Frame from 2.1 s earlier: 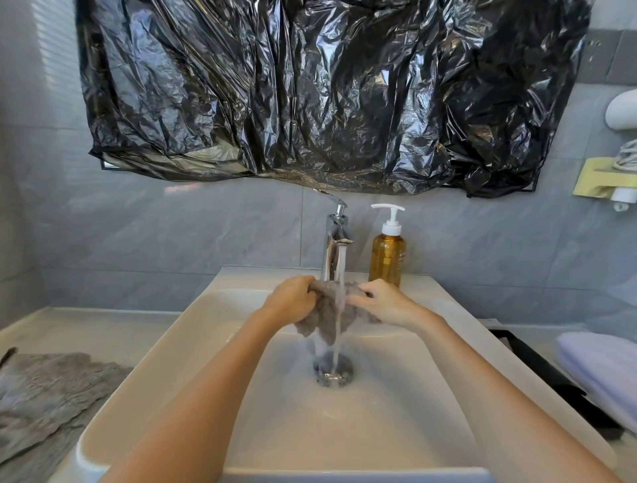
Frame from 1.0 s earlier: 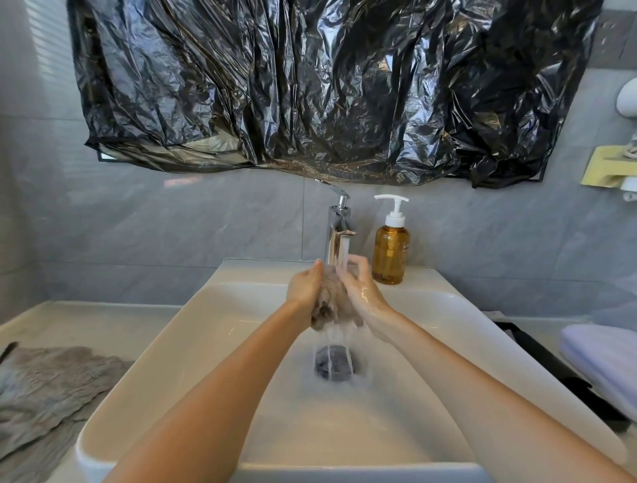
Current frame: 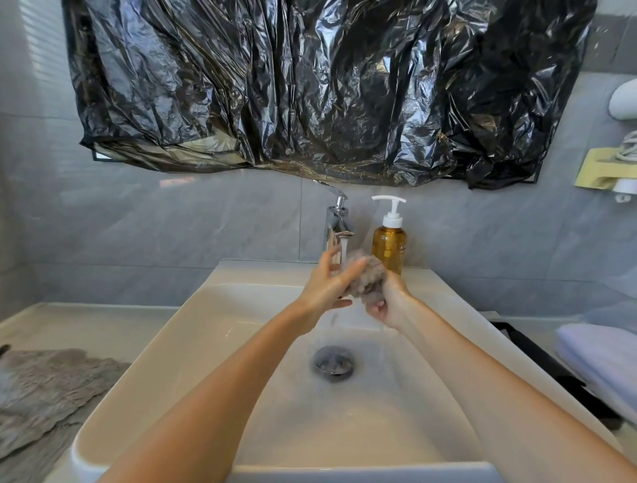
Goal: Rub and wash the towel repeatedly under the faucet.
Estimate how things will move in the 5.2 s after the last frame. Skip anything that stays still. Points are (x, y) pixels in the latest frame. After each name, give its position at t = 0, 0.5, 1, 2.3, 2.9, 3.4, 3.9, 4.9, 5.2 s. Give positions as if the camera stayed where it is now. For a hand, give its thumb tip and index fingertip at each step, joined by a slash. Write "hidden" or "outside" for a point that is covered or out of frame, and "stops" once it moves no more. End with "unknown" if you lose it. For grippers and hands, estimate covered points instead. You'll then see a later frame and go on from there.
small gray towel: (366, 279) (332, 304) (346, 291) (331, 296) (336, 303) (338, 292) (333, 305) (334, 311) (346, 291)
left hand: (361, 259)/(342, 248) (333, 258)/(336, 281) (335, 253)/(339, 269) (332, 271)/(341, 278) (332, 262)/(339, 278) (339, 255)/(337, 265) (319, 257)/(333, 283) (318, 272)/(329, 291) (346, 252)/(340, 274)
right hand: (377, 265)/(363, 281) (332, 258)/(327, 275) (366, 266)/(343, 289) (336, 255)/(334, 264) (347, 263)/(337, 274) (344, 255)/(336, 267) (340, 260)/(326, 285) (334, 264)/(329, 281) (355, 264)/(341, 290)

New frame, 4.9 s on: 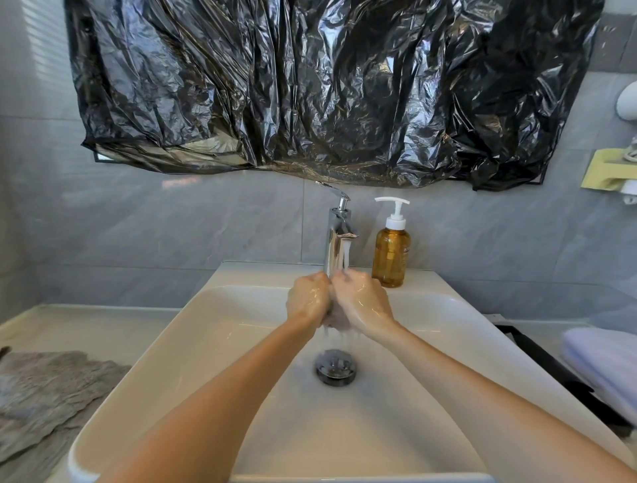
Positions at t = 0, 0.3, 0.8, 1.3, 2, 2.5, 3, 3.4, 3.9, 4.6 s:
small gray towel: (336, 314) (349, 294) (331, 304) (334, 306) (337, 311) (346, 318) (337, 299) (336, 296) (349, 314) (374, 303)
left hand: (320, 274)/(331, 294) (348, 254)/(343, 277) (325, 257)/(336, 275) (328, 260)/(335, 282) (332, 259)/(338, 279) (346, 282)/(342, 303) (333, 278)/(319, 288) (331, 263)/(321, 283) (352, 267)/(349, 278) (338, 245)/(354, 263)
right hand: (337, 267)/(331, 284) (358, 267)/(343, 293) (331, 261)/(326, 272) (335, 261)/(330, 283) (344, 257)/(334, 273) (347, 272)/(341, 291) (359, 219)/(336, 177) (339, 210)/(321, 193) (349, 282)/(341, 280) (414, 240)/(406, 245)

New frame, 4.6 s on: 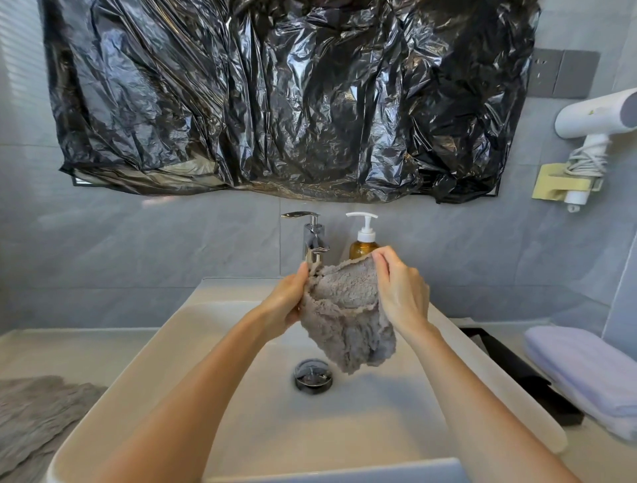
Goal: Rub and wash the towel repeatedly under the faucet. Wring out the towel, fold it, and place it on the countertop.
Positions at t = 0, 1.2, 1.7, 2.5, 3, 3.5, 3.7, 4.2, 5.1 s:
small gray towel: (346, 312) (263, 279) (225, 325) (240, 346) (261, 301) (270, 336) (284, 339) (328, 350) (303, 337)
left hand: (310, 259)/(327, 275) (202, 223)/(207, 227) (165, 252)/(176, 261) (258, 261)/(267, 264) (257, 311)/(255, 295) (262, 308)/(269, 303) (284, 290)/(286, 288) (293, 309)/(322, 299) (309, 364)/(292, 359)
right hand: (380, 252)/(374, 256) (307, 245)/(346, 239) (271, 268)/(300, 265) (248, 244)/(246, 248) (308, 243)/(294, 236) (241, 360)/(280, 304) (258, 339)/(269, 327) (278, 350)/(285, 352) (306, 327)/(304, 320)

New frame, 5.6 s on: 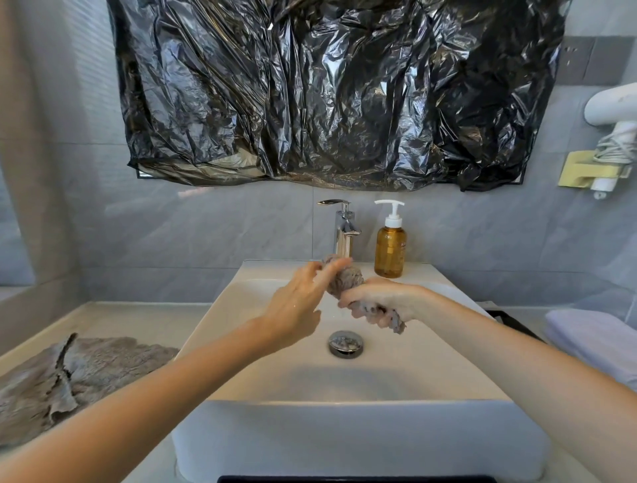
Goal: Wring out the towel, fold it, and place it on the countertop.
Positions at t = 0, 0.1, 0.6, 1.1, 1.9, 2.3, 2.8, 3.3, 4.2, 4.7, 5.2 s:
small gray towel: (360, 299) (358, 294) (362, 308) (337, 327) (344, 294) (344, 291) (328, 304) (348, 313) (338, 276) (284, 271) (334, 238)
left hand: (313, 309)/(346, 259) (304, 296)/(350, 268) (327, 288)/(337, 285) (339, 333)/(334, 337) (340, 318)/(337, 306) (318, 283)/(360, 280) (321, 311)/(317, 307) (360, 334)/(345, 326) (324, 280)/(316, 275) (284, 253)/(278, 243) (297, 219)/(284, 213)
right hand: (340, 308)/(354, 307) (333, 311)/(351, 307) (329, 328)/(345, 314) (340, 312)/(327, 288) (355, 296)/(361, 296) (329, 330)/(356, 310) (337, 309)/(337, 292) (367, 319)/(364, 305) (341, 285)/(347, 277) (376, 238)/(371, 249) (353, 240)/(346, 235)

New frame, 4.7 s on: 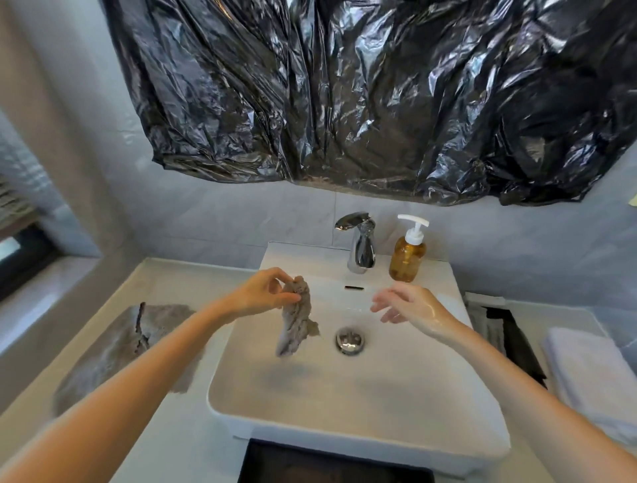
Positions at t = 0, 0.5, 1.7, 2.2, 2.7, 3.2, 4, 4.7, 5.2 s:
small gray towel: (296, 316) (339, 303) (335, 311) (351, 254) (384, 303) (330, 284) (297, 284) (338, 349) (327, 239)
left hand: (297, 297)/(292, 286) (306, 289)/(296, 274) (292, 293)/(293, 293) (234, 285)/(231, 287) (351, 248)/(356, 253) (297, 211)/(310, 224) (255, 208)/(264, 220) (267, 282)/(268, 292) (237, 187)/(241, 193)
right hand: (382, 291)/(375, 301) (357, 301)/(352, 297) (357, 306)/(355, 296) (416, 232)/(404, 241) (364, 255)/(379, 248) (417, 263)/(401, 265) (372, 262)/(361, 265) (387, 293)/(387, 301) (409, 190)/(405, 203)

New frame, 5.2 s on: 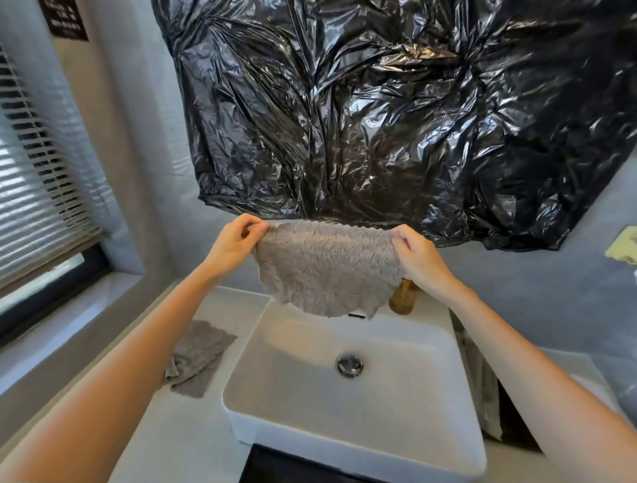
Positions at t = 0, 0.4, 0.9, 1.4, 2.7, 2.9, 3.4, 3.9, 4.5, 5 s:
small gray towel: (328, 267) (273, 306) (174, 324) (106, 321) (110, 464) (123, 461) (130, 462) (130, 457) (126, 460) (125, 465)
left hand: (265, 224)/(267, 229) (196, 232)/(196, 268) (71, 284)/(83, 283) (13, 279)/(34, 281) (56, 432)/(55, 441) (77, 428)/(74, 428) (113, 464)/(130, 432) (106, 469)/(126, 433) (93, 479)/(111, 452) (104, 430)/(120, 416)
right hand: (393, 233)/(388, 243) (335, 246)/(324, 247) (227, 261)/(218, 263) (176, 268)/(173, 269) (181, 428)/(179, 438) (183, 417)/(183, 417) (192, 435)/(189, 427) (196, 405)/(204, 406) (191, 443)/(192, 416) (171, 479)/(169, 465)

